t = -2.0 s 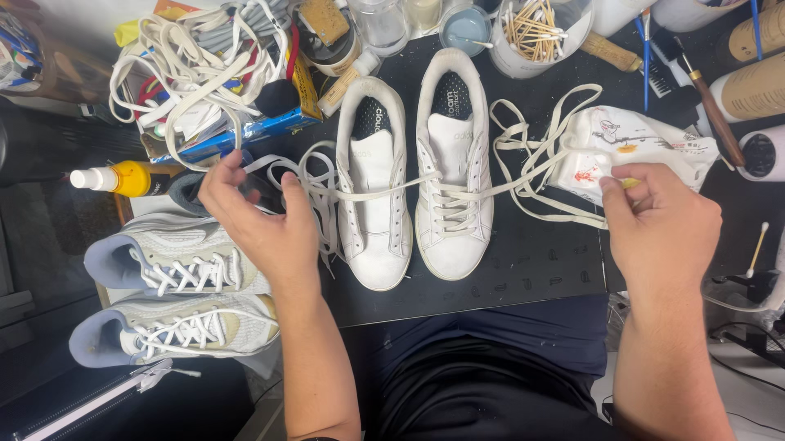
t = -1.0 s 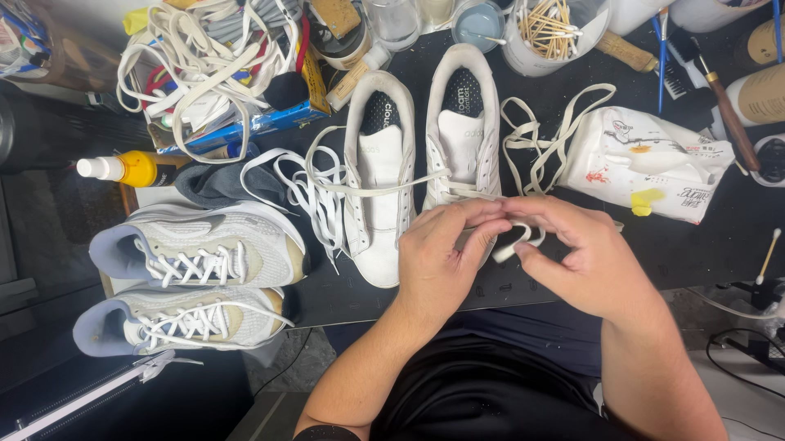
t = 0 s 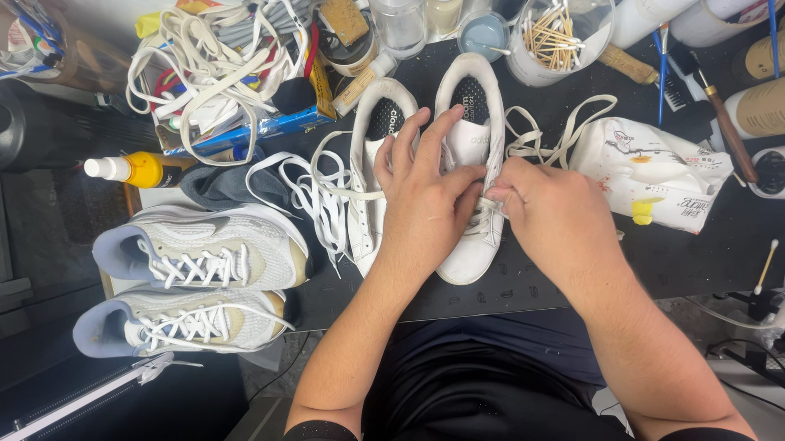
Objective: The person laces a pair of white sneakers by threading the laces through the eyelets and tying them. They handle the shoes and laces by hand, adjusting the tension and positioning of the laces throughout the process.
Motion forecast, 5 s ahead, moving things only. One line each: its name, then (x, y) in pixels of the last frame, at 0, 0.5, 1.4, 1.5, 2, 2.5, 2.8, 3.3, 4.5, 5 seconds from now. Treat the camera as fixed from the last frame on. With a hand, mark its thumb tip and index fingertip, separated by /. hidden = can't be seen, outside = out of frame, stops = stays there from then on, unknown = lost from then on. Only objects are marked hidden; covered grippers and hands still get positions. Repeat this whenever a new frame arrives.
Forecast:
off-white flat shoelace: (486, 200) (481, 203) (432, 180) (433, 178) (463, 187) (468, 185) (467, 184) (465, 181) (474, 185) (480, 185)
left hand: (479, 196)/(484, 179) (475, 191)/(476, 179) (63, 193)/(36, 160) (107, 164)/(88, 135) (436, 202)/(437, 168) (468, 163)/(454, 149) (483, 134)/(464, 112) (487, 130)/(466, 118) (490, 111)/(459, 108) (487, 114)/(459, 108)
right hand: (494, 190)/(504, 186) (486, 200)/(494, 164) (489, 161)/(496, 149) (489, 160)/(494, 147) (485, 200)/(477, 191) (482, 180)/(490, 179) (484, 186)/(489, 183) (476, 189)/(475, 182) (477, 192)/(478, 190) (491, 190)/(482, 184)

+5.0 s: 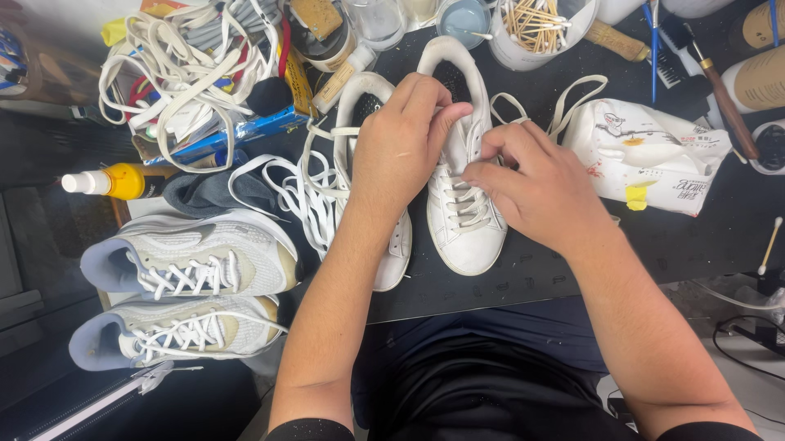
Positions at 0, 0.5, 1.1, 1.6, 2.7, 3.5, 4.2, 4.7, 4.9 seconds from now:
white leather sneaker: (460, 158) (464, 160) (452, 157) (443, 160) (450, 155) (455, 154) stops
left hand: (470, 107)/(441, 103) (462, 111)/(444, 111) (437, 103)/(439, 113) (445, 84)/(416, 89) (451, 147)/(440, 119) (454, 128)/(448, 99) (456, 136)/(443, 97) (456, 161)/(453, 122) (444, 165)/(439, 138)
right hand: (480, 185)/(471, 180) (484, 181)/(482, 172) (473, 144)/(466, 135) (463, 149)/(457, 136) (461, 230)/(490, 121) (488, 166)/(479, 162) (479, 159)/(487, 142) (443, 213)/(490, 117) (440, 214)/(490, 112)

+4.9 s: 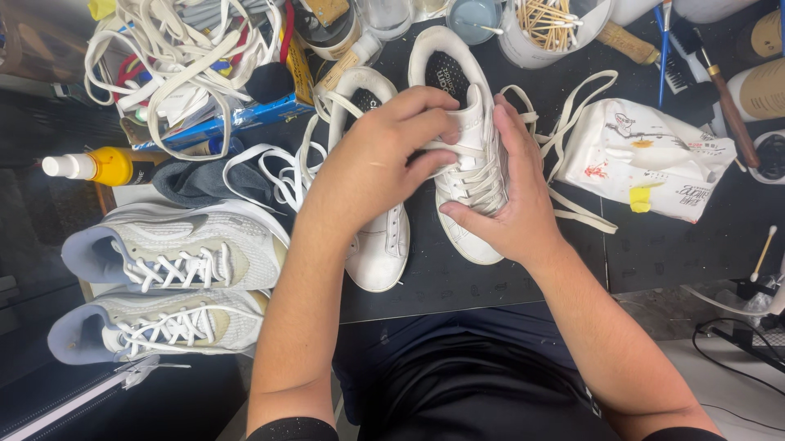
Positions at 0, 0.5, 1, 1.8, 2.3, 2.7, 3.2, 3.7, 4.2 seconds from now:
off-white flat shoelace: (472, 172) (468, 169) (472, 171) (478, 185) (484, 166) (485, 162) (494, 173) (494, 168) (480, 172)
left hand: (456, 162)/(452, 135) (427, 126)/(417, 115) (466, 116)/(460, 104) (442, 168)/(458, 132) (291, 276)/(288, 253) (532, 254)/(540, 218) (365, 258)/(381, 241) (496, 230)/(475, 203) (467, 159)/(477, 72)
right hand: (445, 212)/(503, 111) (447, 205)/(501, 105) (448, 201)/(493, 103) (441, 202)/(473, 141) (574, 185)/(584, 167) (529, 213)/(551, 193) (581, 187)/(590, 184) (501, 217)/(502, 199) (508, 163)/(510, 155)

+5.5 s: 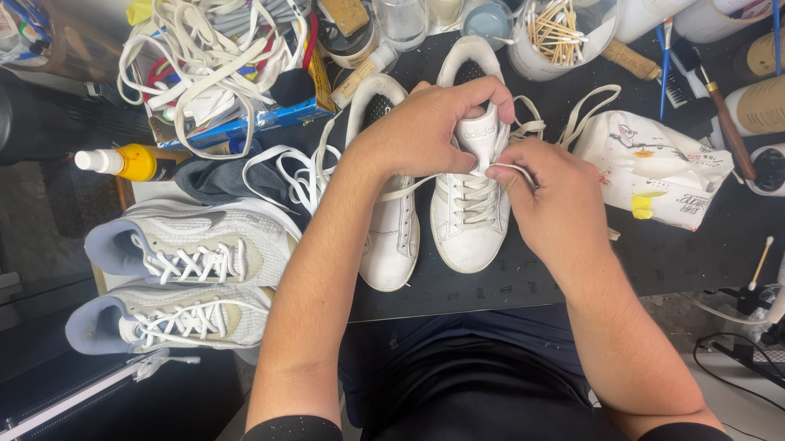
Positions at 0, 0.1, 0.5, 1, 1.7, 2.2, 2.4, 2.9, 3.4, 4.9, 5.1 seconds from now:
white leather sneaker: (471, 156) (470, 156) (473, 154) (480, 185) (491, 168) (484, 176) (483, 174) (481, 171) (493, 166) (470, 167) (474, 166)
off-white flat shoelace: (480, 181) (478, 182) (477, 181) (482, 202) (498, 187) (490, 194) (485, 195) (476, 190) (498, 186) (458, 172) (475, 190)
left hand: (471, 164)/(501, 117) (469, 164)/(502, 114) (468, 152)/(502, 110) (462, 167)/(496, 120) (472, 148)/(515, 100) (472, 158)/(510, 113) (478, 159)/(512, 112) (471, 154)/(509, 112) (479, 192)/(450, 174) (362, 154)/(361, 119) (462, 178)/(466, 144)
right hand: (497, 170)/(508, 164) (497, 172)/(499, 162) (496, 172)/(499, 168) (485, 179)/(502, 169) (504, 172)/(504, 138) (510, 180)/(507, 161) (497, 187)/(501, 165) (486, 187)/(485, 170) (394, 408)/(380, 392) (501, 154)/(485, 103) (492, 135)/(484, 114)

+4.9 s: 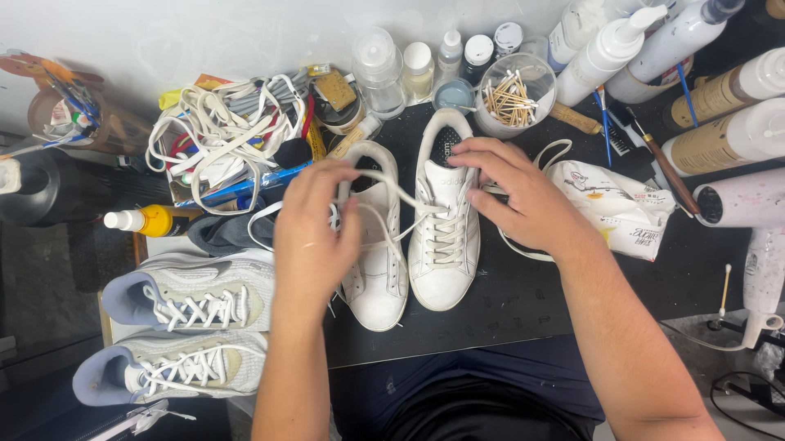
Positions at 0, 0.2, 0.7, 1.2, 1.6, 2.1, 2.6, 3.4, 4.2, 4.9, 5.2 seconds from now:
white leather sneaker: (444, 211) (448, 210) (480, 210) (463, 206) (450, 204) (446, 207) (461, 209) stops
off-white flat shoelace: (432, 214) (445, 228) (486, 235) (465, 235) (453, 233) (449, 232) (469, 228) (444, 223) (459, 241) (469, 234) (470, 235)
left hand: (354, 202)/(353, 175) (435, 219)/(435, 192) (464, 205)/(462, 187) (455, 208)/(451, 196) (443, 217)/(447, 200) (445, 213)/(445, 184) (459, 230)/(450, 209) (295, 265)/(296, 251) (379, 252)/(399, 247) (452, 224)/(442, 220) (453, 224)/(445, 220)
right hand: (469, 200)/(452, 160) (461, 185)/(452, 169) (463, 169)/(461, 162) (456, 173)/(454, 165) (448, 169)/(448, 166) (449, 169)/(448, 169) (461, 167)/(460, 171) (465, 207)/(461, 193) (475, 226)/(473, 216) (474, 217)/(462, 210) (469, 220)/(461, 209)

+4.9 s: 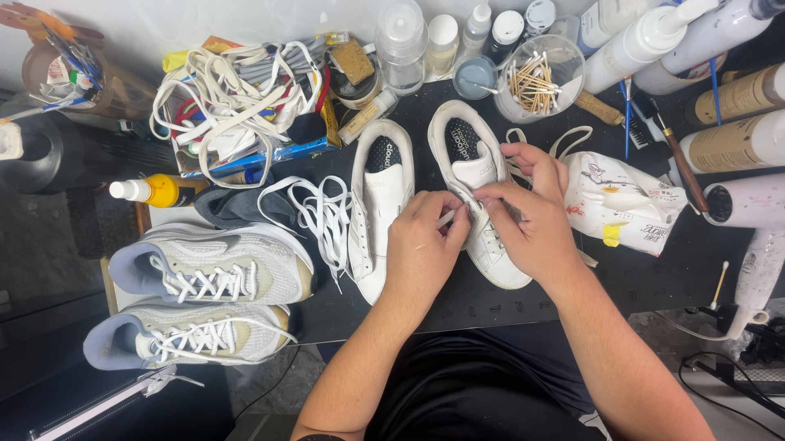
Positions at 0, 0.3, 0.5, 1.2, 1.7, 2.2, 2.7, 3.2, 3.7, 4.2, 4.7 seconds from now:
off-white flat shoelace: (482, 223) (483, 224) (482, 222) (489, 224) (498, 196) (500, 197) (495, 218) (498, 210) (495, 208) (489, 212) (482, 212)
left hand: (464, 211)/(454, 207) (466, 211)/(458, 207) (468, 208)/(461, 191) (473, 201)/(474, 186) (463, 197)/(466, 186) (467, 204)/(470, 190) (493, 171)/(479, 143) (482, 196)/(494, 155) (481, 208)/(501, 147) (468, 222)/(453, 193) (398, 271)/(404, 254)
right hand: (488, 204)/(476, 196) (482, 207)/(474, 195) (483, 208)/(475, 195) (482, 201)/(479, 191) (679, 141)/(679, 137) unknown

